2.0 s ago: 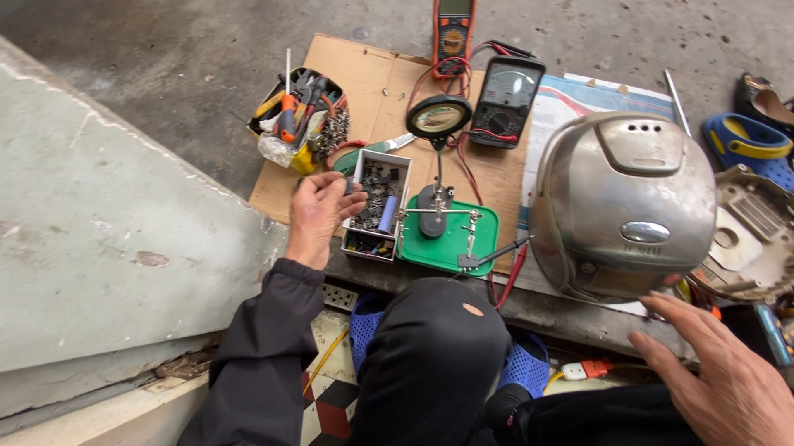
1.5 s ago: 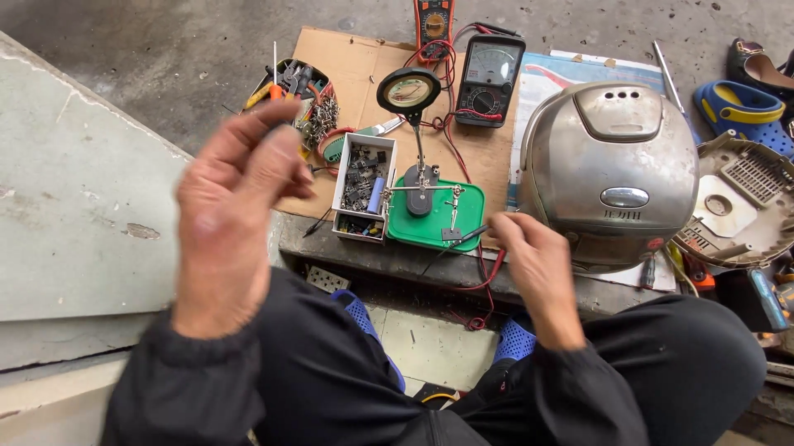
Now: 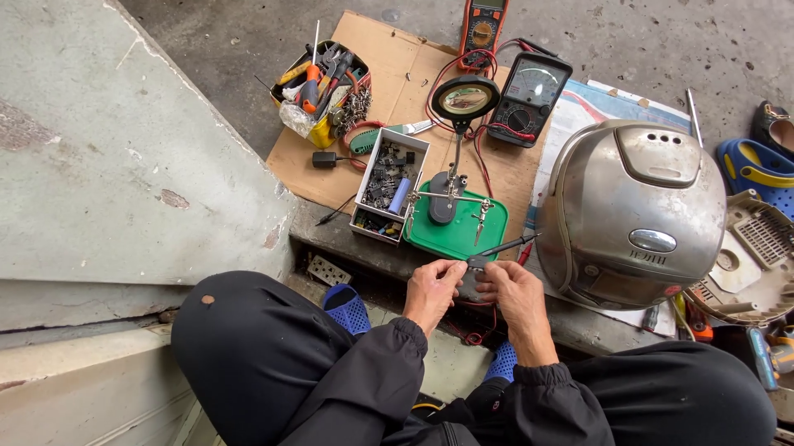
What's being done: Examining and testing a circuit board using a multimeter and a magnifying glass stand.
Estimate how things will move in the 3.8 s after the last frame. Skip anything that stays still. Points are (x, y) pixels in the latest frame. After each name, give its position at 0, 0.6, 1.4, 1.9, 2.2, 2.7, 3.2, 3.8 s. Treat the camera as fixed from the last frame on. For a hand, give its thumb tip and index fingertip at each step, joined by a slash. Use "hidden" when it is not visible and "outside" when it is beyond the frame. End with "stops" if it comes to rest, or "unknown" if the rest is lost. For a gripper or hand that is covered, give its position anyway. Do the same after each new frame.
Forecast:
small black four-pin component: (475, 263) (450, 264) (473, 248) stops
black multimeter probe: (506, 247) (501, 248) (537, 238) (537, 238) (514, 242) (530, 250) (532, 279) (504, 318)
red multimeter probe: (524, 255) (524, 255) (524, 255) (524, 255) (524, 255) (524, 255) (524, 255) (531, 290)
left hand: (463, 269)/(462, 269) (452, 268)/(447, 257) (474, 254)/(471, 240) (471, 249)/(471, 236) (459, 241)/(467, 234) (455, 265)/(462, 258) (459, 280)/(464, 270) (498, 281)/(510, 278)
right hand: (490, 264)/(485, 267) (528, 227)/(525, 224) (479, 218)/(475, 228) (480, 220)/(474, 231) (527, 247)/(511, 256) (509, 249)/(504, 252) (519, 283)/(525, 290) (482, 321)/(484, 317)

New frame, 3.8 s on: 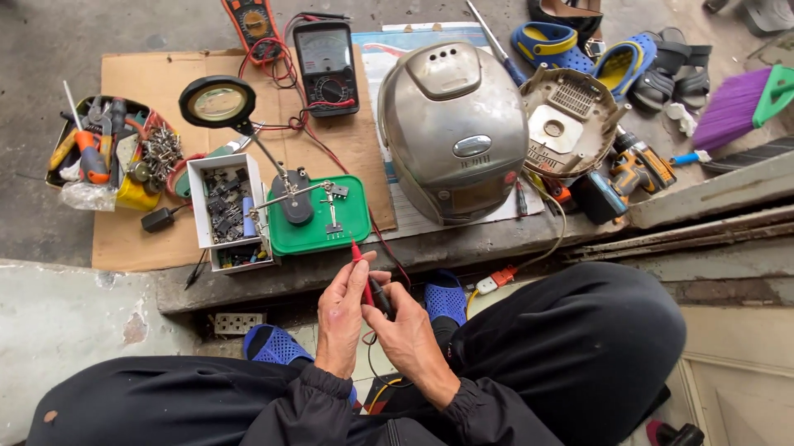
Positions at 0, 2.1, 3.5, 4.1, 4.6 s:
black multimeter probe: (381, 299) (299, 258) (605, 269) outside outside
red multimeter probe: (362, 274) (296, 241) (626, 280) hidden hidden
left hand: (360, 268)/(376, 256) (317, 251)/(328, 256) (639, 248)/(625, 260) outside outside

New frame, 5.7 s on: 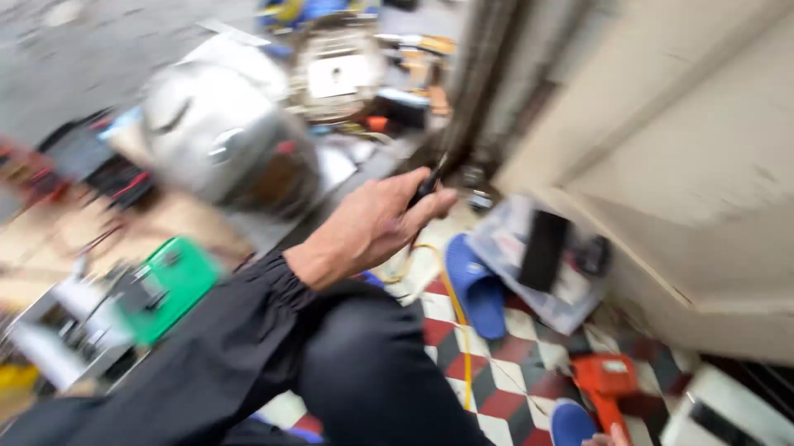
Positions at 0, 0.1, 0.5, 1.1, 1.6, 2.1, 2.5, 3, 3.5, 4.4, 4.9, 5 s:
black multimeter probe: (423, 190) (352, 255) (173, 421) outside outside (123, 421) (124, 416) (127, 408) (130, 406) (146, 409) (155, 415) (157, 416)
red multimeter probe: hidden (337, 231) (195, 402) outside (123, 441) (143, 341) (174, 351) (174, 367) (177, 370) (182, 370) stops
left hand: (444, 200)/(427, 211) (325, 202)/(340, 208) (145, 401)/(185, 384) outside/(120, 429) (80, 435)/(109, 407) (91, 416)/(121, 389) (106, 401)/(121, 380) (114, 395)/(122, 376) (114, 392)/(125, 375) (121, 395)/(138, 377) stops
right hand: (595, 394)/(593, 385) (547, 376)/(543, 374) (495, 273)/(498, 263) (167, 332)/(157, 315) outside/(94, 426) (137, 351)/(125, 336) (146, 351)/(144, 343) (136, 360)/(133, 353) (137, 365)/(133, 359) (149, 366)/(147, 359) stops

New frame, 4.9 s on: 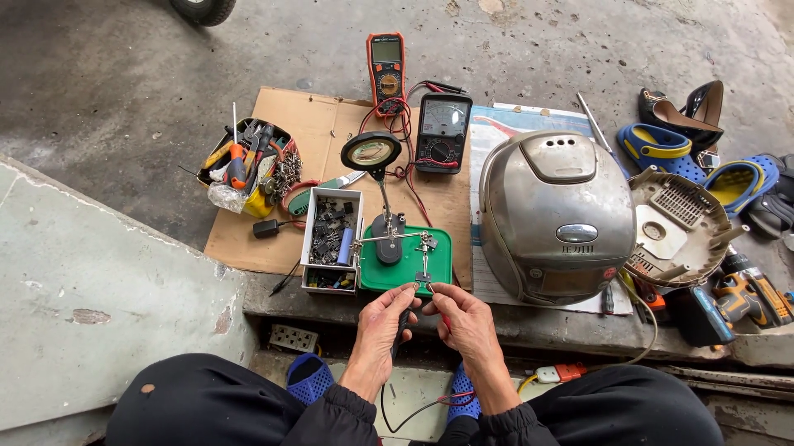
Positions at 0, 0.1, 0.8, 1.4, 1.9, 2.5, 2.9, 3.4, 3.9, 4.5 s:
black multimeter probe: (402, 321) (402, 323) (402, 321) (405, 320) (422, 352) (452, 321) (472, 335) (454, 313) (444, 312) (445, 315)
red multimeter probe: (445, 321) (445, 322) (446, 321) (446, 324) (427, 356) (447, 339) (394, 323) (394, 307) (397, 304) (400, 311)
left hand: (409, 293)/(416, 290) (409, 293)/(417, 290) (410, 293)/(417, 290) (410, 294)/(417, 290) (409, 305)/(417, 300) (439, 341)/(442, 326) (397, 323)/(397, 295) (408, 287)/(408, 281) stops
right hand: (440, 296)/(431, 286) (439, 296)/(431, 287) (439, 297)/(431, 288) (440, 298)/(431, 289) (424, 321)/(412, 321) (446, 310)/(435, 310) (487, 302)/(469, 312) (448, 286)/(441, 281) (436, 287)/(429, 278) (437, 289)/(429, 279)

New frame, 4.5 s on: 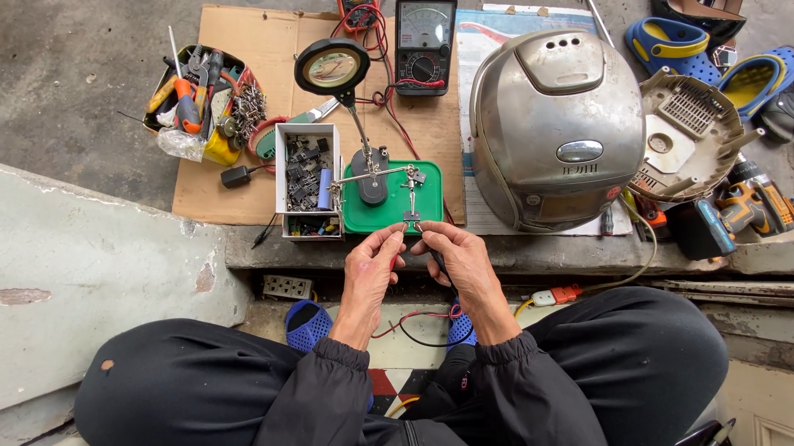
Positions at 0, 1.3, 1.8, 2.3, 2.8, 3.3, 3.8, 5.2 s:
black multimeter probe: (439, 260) (441, 265) (413, 313) (440, 290) (420, 320) (365, 267) (312, 257) (398, 249)
red multimeter probe: (392, 260) (387, 262) (400, 295) (397, 293) (411, 310) (381, 284) (456, 262) (393, 298)
left hand: (400, 235)/(404, 226) (398, 239)/(402, 231) (395, 256)/(403, 248) (396, 258)/(404, 254) (407, 275)/(419, 267) (371, 252)/(375, 242) (311, 248)/(307, 226) (400, 265)/(397, 256)
right hand: (429, 234)/(421, 225) (431, 238)/(423, 227) (403, 272)/(399, 264) (426, 260)/(425, 254) (417, 262)/(406, 260) (378, 302)/(380, 271) (453, 261)/(452, 249) (418, 273)/(410, 247)

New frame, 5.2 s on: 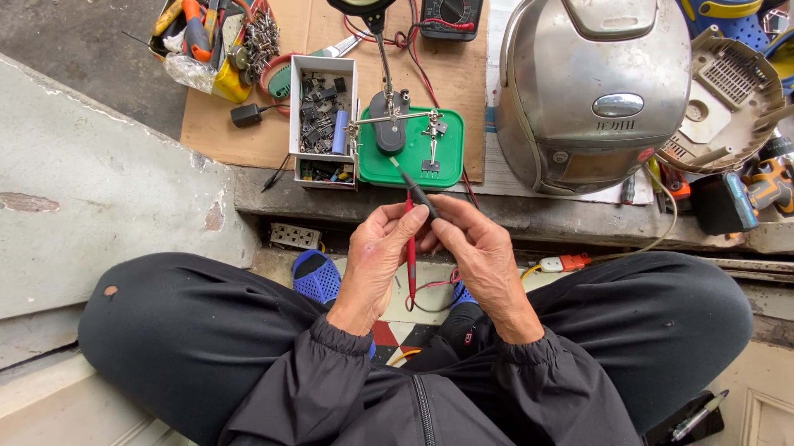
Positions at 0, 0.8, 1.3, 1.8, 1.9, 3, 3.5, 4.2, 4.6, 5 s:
black multimeter probe: (419, 197) (350, 218) (267, 187) (304, 195) (330, 201) (402, 199) (407, 201) (408, 205) (408, 214) (409, 212)
red multimeter probe: (411, 248) (492, 208) (572, 205) (550, 188) (534, 185) (468, 208) (464, 215) (462, 219) stops
left hand: (422, 213)/(417, 205) (345, 185)/(339, 152) (277, 182)/(266, 168) (293, 174)/(300, 158) (310, 172)/(321, 160) (416, 180)/(417, 175) (420, 182)/(423, 177) (420, 185)/(423, 181) (420, 191)/(426, 190) (421, 190)/(429, 190)
right hand: (440, 223)/(432, 196) (492, 197)/(479, 194) (593, 183)/(587, 180) (567, 179)/(560, 168) (550, 176)/(542, 163) (461, 179)/(455, 176) (457, 184)/(450, 177) (453, 188)/(445, 179) stops

